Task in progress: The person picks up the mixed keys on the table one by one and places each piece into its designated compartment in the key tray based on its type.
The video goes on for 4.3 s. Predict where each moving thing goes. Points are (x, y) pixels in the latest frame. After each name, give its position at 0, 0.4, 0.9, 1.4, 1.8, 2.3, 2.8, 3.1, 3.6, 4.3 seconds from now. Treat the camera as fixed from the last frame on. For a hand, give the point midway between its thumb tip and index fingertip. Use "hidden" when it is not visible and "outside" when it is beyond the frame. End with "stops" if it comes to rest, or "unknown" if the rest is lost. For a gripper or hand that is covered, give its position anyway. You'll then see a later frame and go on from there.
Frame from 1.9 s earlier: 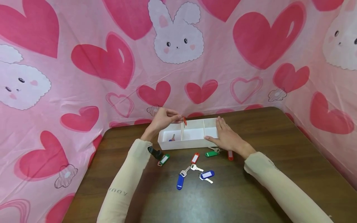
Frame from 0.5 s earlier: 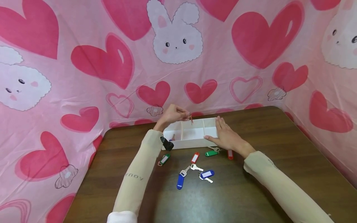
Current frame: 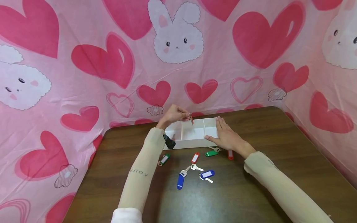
key with red tag: (192, 120) (193, 120) (195, 120) (196, 120) (197, 133) stops
left hand: (190, 115) (192, 115) (194, 116) (194, 116) (194, 116) (196, 115) (192, 120) (188, 123) (181, 130) (165, 142)

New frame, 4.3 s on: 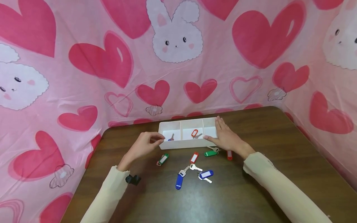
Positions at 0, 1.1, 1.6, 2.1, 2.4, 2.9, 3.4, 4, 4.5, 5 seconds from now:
left hand: (164, 142) (160, 158) (160, 162) (161, 166) (160, 166) (161, 168) (160, 170) (160, 169) (160, 166) (161, 162)

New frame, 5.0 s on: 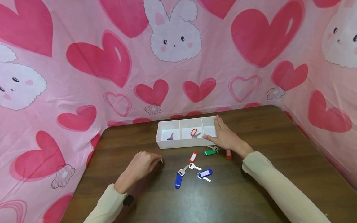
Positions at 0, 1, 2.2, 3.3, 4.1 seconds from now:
key with green tag: (162, 160) (164, 160) (166, 152) (171, 143) (175, 134)
left hand: (160, 162) (161, 157) (164, 149) (169, 139) (172, 130)

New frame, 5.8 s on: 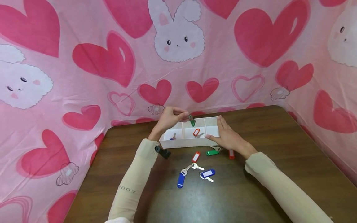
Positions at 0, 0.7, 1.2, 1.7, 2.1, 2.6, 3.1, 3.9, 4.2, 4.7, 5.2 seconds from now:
key with green tag: (191, 120) (199, 118) (203, 118) (205, 117) (206, 116) (210, 116) (211, 118) (212, 131) stops
left hand: (189, 114) (197, 111) (201, 111) (204, 110) (205, 109) (209, 109) (210, 112) (210, 112) (209, 113) (206, 121) (203, 134)

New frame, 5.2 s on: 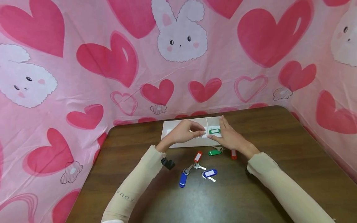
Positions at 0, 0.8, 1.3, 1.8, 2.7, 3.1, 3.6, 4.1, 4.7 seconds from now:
left hand: (205, 134) (196, 152) (192, 160) (189, 169) (185, 175) (186, 176) (186, 177) (185, 176) (183, 176)

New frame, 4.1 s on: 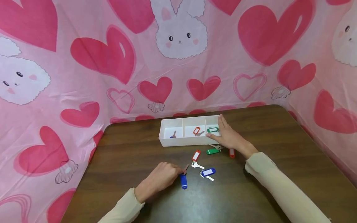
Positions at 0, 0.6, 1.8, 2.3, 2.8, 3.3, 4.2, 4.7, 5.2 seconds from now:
key with blue tag: (184, 178) (184, 177) (181, 169) (181, 163) (180, 156) (179, 151) (173, 134) (170, 127) (169, 124)
left hand: (183, 176) (181, 176) (181, 166) (180, 160) (178, 154) (175, 147) (169, 129) (167, 122) (164, 118)

